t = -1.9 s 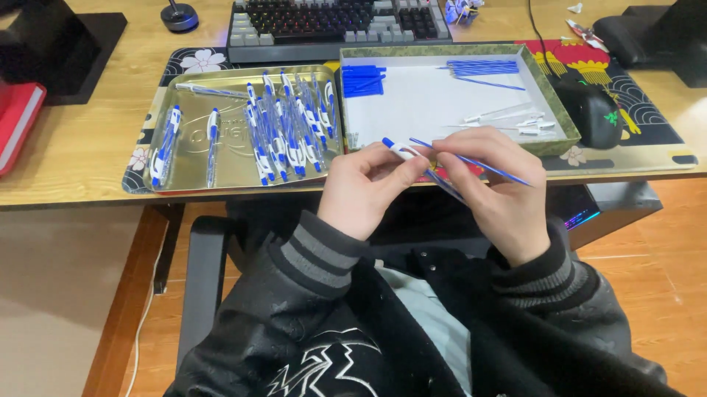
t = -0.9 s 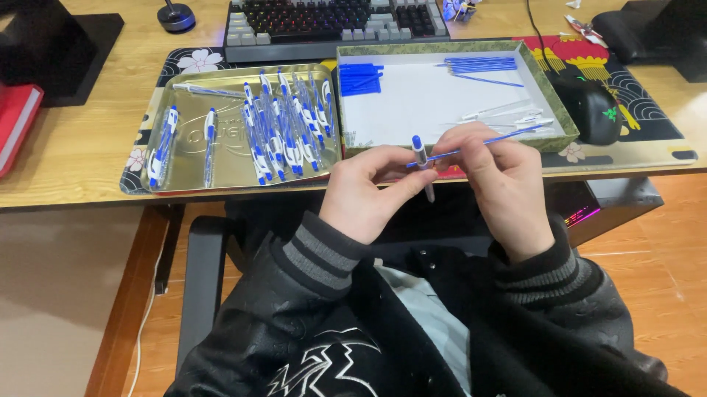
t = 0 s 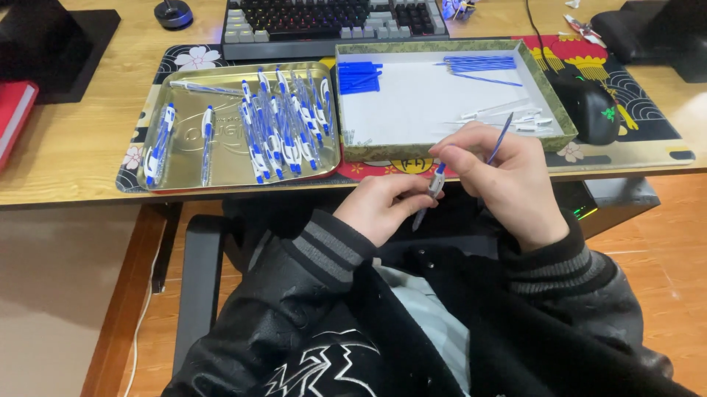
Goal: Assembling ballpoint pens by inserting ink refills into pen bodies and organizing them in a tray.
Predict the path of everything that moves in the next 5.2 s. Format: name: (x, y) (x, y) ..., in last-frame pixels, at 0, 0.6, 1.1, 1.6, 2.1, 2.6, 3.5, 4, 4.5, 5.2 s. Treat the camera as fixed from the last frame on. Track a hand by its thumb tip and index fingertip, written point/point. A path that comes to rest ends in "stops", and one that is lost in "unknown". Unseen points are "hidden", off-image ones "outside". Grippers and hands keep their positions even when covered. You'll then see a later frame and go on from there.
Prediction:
blue ink refill: (496, 147) (428, 29) (390, 39) (378, 42) (387, 33) (431, 109) (496, 75) (530, 58) (564, 51) (534, 96)
clear pen body with white clip: (430, 196) (423, 207) (420, 206) (420, 206) (412, 199) (385, 141) (467, 50) (497, 76) (517, 61) (504, 114)
blue pen plunger: (441, 169) (388, 56) (364, 70) (359, 72) hidden hidden hidden hidden hidden hidden
blue ink refill: (424, 210) (421, 218) (418, 220) (417, 221) (408, 215) (393, 145) (430, 123) (431, 117) (426, 111) (425, 110)
left hand: (431, 201)/(442, 193) (426, 201)/(438, 197) (425, 203)/(434, 199) (424, 203)/(433, 200) (416, 194)/(428, 179) (346, 124)/(347, 116) (414, 172)/(425, 166) (413, 170)/(424, 163) (410, 164)/(423, 161) (409, 164)/(423, 160)
right hand: (440, 150)/(438, 158) (403, 55)/(403, 62) (373, 60)/(377, 67) (362, 66)/(369, 71) (373, 53)/(375, 61) (407, 125)/(391, 124) (498, 8)/(501, 25) (493, 81)/(495, 79) (531, 60)/(512, 69) (512, 122)/(515, 124)

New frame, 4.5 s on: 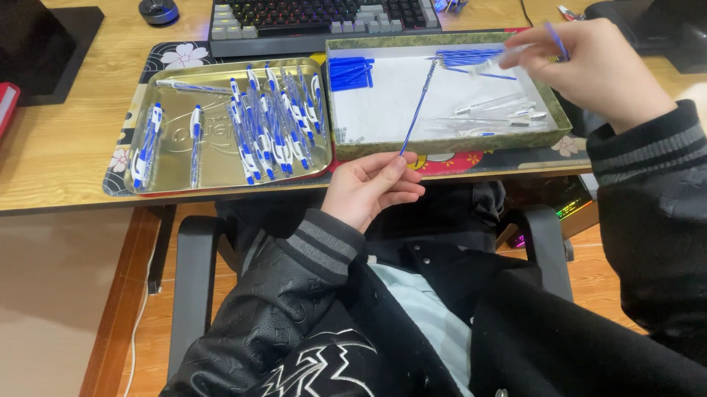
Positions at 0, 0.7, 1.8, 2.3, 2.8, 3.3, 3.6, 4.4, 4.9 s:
blue ink refill: (558, 43) (528, 89) (465, 80) (400, 89) (354, 113) (342, 91) (340, 109) (395, 72) hidden
clear pen body with white clip: (510, 54) (498, 108) hidden hidden (483, 103) (483, 103) (483, 103) hidden hidden
blue ink refill: (419, 107) (418, 106) (422, 113) (452, 156) (455, 158) (458, 156) (456, 153) (354, 94) (452, 92)
small metal spring: (432, 69) (432, 68) (438, 76) (364, 109) (339, 140) hidden hidden hidden hidden
left hand: (404, 161)/(417, 157) (403, 161)/(416, 156) (407, 165)/(419, 158) (436, 208)/(448, 209) (433, 211)/(443, 207) (435, 209)/(445, 208) (434, 207)/(443, 205) (376, 142)/(390, 132) (372, 141)/(395, 142)
right hand: (525, 52)/(506, 62) (507, 116)/(509, 118) (429, 97)/(438, 130) (369, 106)/(360, 114) (343, 142)/(339, 138) (344, 103)/(344, 118) (340, 121)/(349, 140) (354, 98)/(360, 107) (462, 91)/(467, 92)

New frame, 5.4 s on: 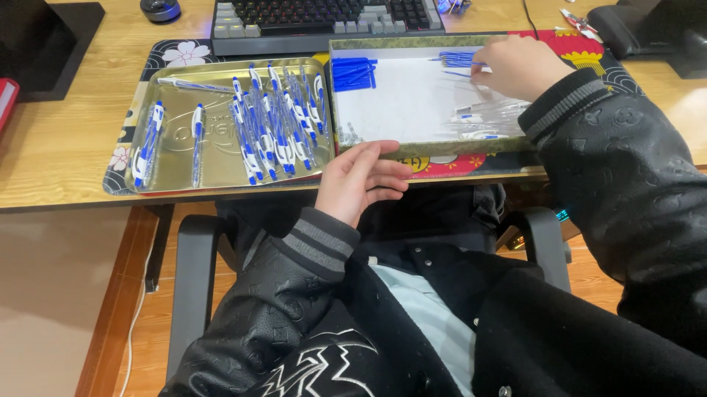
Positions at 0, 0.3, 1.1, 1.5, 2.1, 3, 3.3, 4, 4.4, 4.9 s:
blue ink refill: hidden hidden hidden (505, 38) (617, 105) (566, 96) (504, 135) (458, 160) stops
blue ink refill: (470, 75) (478, 70) (474, 61) hidden hidden hidden hidden hidden hidden hidden
clear pen body with white clip: (197, 144) (197, 144) (197, 144) (185, 125) (185, 140) (280, 86) (407, 146) (397, 155) stops
blue pen plunger: hidden hidden hidden hidden hidden (291, 39) (430, 112) (358, 111) (369, 111) (368, 111)
blue ink refill: hidden hidden hidden hidden hidden (277, 95) (316, 117) (407, 167) stops
left hand: (377, 144)/(399, 145) (379, 144)/(402, 146) (275, 103)/(297, 97) (230, 130)/(223, 137) (198, 147)/(187, 124) (277, 110)/(278, 91) (400, 157)/(404, 145) (394, 150)/(392, 138) stops
right hand: (474, 74)/(479, 75) (487, 66)/(491, 70) (487, 57)/(493, 61) (489, 48)/(482, 55) (570, 109)/(557, 113) (536, 107)/(506, 115) (501, 121)/(461, 136) (446, 160)/(420, 155) (455, 152)/(429, 149) (447, 153)/(423, 144)

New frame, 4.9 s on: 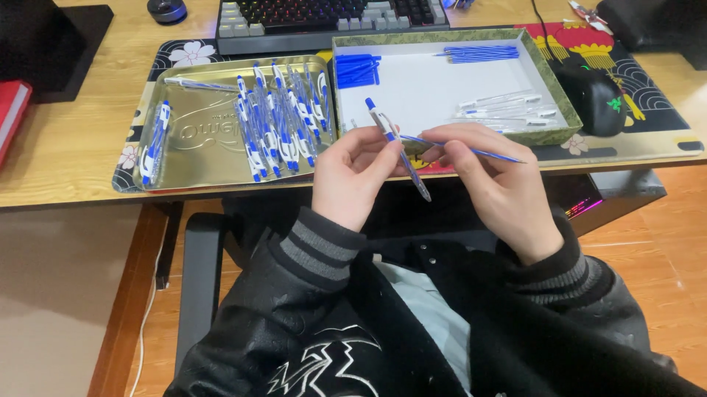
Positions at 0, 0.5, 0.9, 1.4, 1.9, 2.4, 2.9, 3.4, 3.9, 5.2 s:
blue ink refill: (464, 149) (627, 87) (649, 74) (611, 68) (629, 63) (640, 64) (640, 64) (634, 57) (633, 60) (650, 70)
clear pen body with white clip: (399, 150) (401, 150) (412, 156) (413, 162) (408, 159) (409, 167) (427, 179) (445, 186) (443, 186) (433, 194)
blue pen plunger: (370, 104) (370, 106) (382, 111) (390, 115) (408, 110) (414, 113) (455, 151) (475, 159) (474, 161) (477, 171)
blue ink refill: (407, 163) (410, 163) (419, 170) (420, 177) (409, 181) (406, 192) hidden hidden hidden hidden
black computer mouse: (595, 100) (595, 100) (599, 100) (584, 90) (588, 86) (593, 89) (593, 91) (592, 86) (593, 88) (606, 94)
left hand: (399, 146)/(395, 130) (402, 147)/(395, 135) (411, 153)/(404, 144) (413, 159)/(411, 148) (417, 156)/(407, 145) (423, 161)/(407, 157) (439, 191)/(429, 181) (442, 189)/(451, 197) (441, 189)/(449, 200) (444, 203)/(439, 192)
right hand: (449, 144)/(424, 136) (607, 60)/(592, 47) (619, 76)/(615, 71) (577, 89)/(581, 66) (577, 95)/(598, 64) (582, 93)/(609, 64) (583, 97)/(610, 67) (584, 91)/(599, 67) (582, 91)/(601, 67) (584, 76)/(639, 51)

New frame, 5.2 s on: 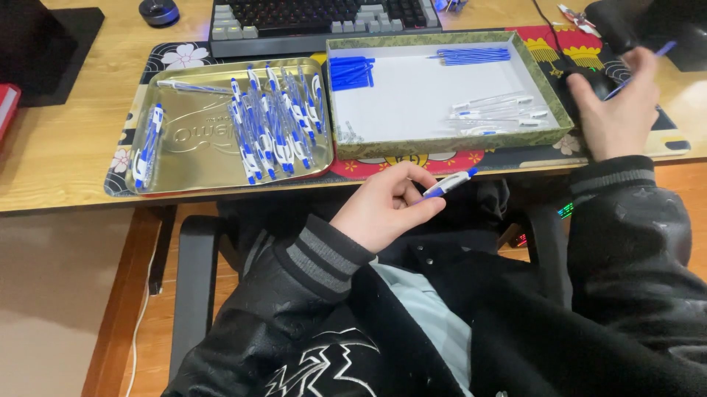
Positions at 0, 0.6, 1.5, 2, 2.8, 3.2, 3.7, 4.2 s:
blue ink refill: (638, 72) (477, 145) (447, 161) (440, 163) (466, 144) (477, 119) (504, 125) (506, 62)
clear pen body with white clip: (429, 195) (397, 142) (381, 149) (388, 151) (411, 163) (411, 180) (423, 201) (413, 190)
blue pen plunger: (472, 172) (415, 105) (387, 94) (367, 98) (408, 113) (429, 133) (451, 150) (443, 108)
blue ink refill: hidden hidden (378, 173) (395, 168) (412, 183) (404, 204) (413, 218) (409, 202)
left hand: (440, 203)/(435, 193) (391, 147)/(402, 148) (381, 141)/(378, 125) (383, 141)/(381, 126) (413, 159)/(411, 142) (425, 174)/(417, 165) (435, 195)/(429, 189) (411, 170)/(430, 180)
right hand: (575, 78)/(627, 53) (451, 134)/(427, 135) (431, 154)/(406, 151) (422, 157)/(398, 148) (453, 136)/(429, 146) (456, 129)/(429, 130) (466, 127)/(447, 143) (463, 74)/(449, 87)

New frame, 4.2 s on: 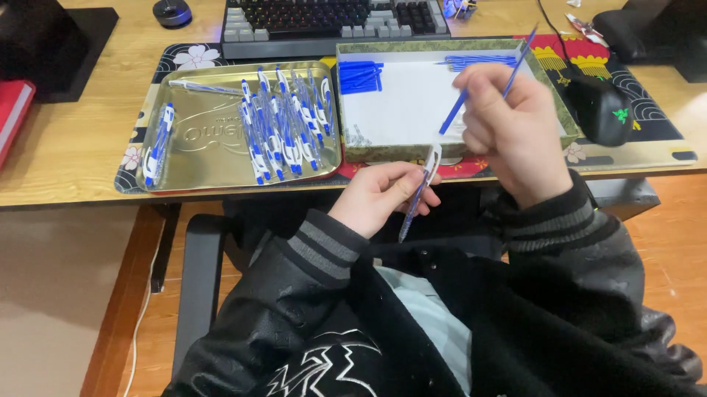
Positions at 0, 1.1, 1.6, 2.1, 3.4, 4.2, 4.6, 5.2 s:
blue ink refill: (516, 68) (397, 41) (422, 39) (437, 124) hidden (532, 104) (541, 101) (491, 40)
clear pen body with white clip: (420, 193) (420, 197) (403, 168) (398, 150) hidden (502, 114) (500, 114) hidden
blue pen plunger: (453, 112) (369, 70) hidden hidden hidden hidden hidden hidden
blue ink refill: (415, 204) (414, 209) hidden hidden (429, 102) (417, 94) (421, 97) (442, 118)
left hand: (419, 173)/(437, 183) (422, 179)/(442, 185) (413, 170)/(411, 150) (402, 152)/(402, 134) (403, 159)/(414, 155) (393, 154)/(406, 150) (395, 155)/(408, 150) (421, 174)/(432, 175)
right hand: (474, 79)/(459, 92) (384, 62)/(383, 71) (411, 56)/(396, 67) (416, 137)/(414, 170) unknown

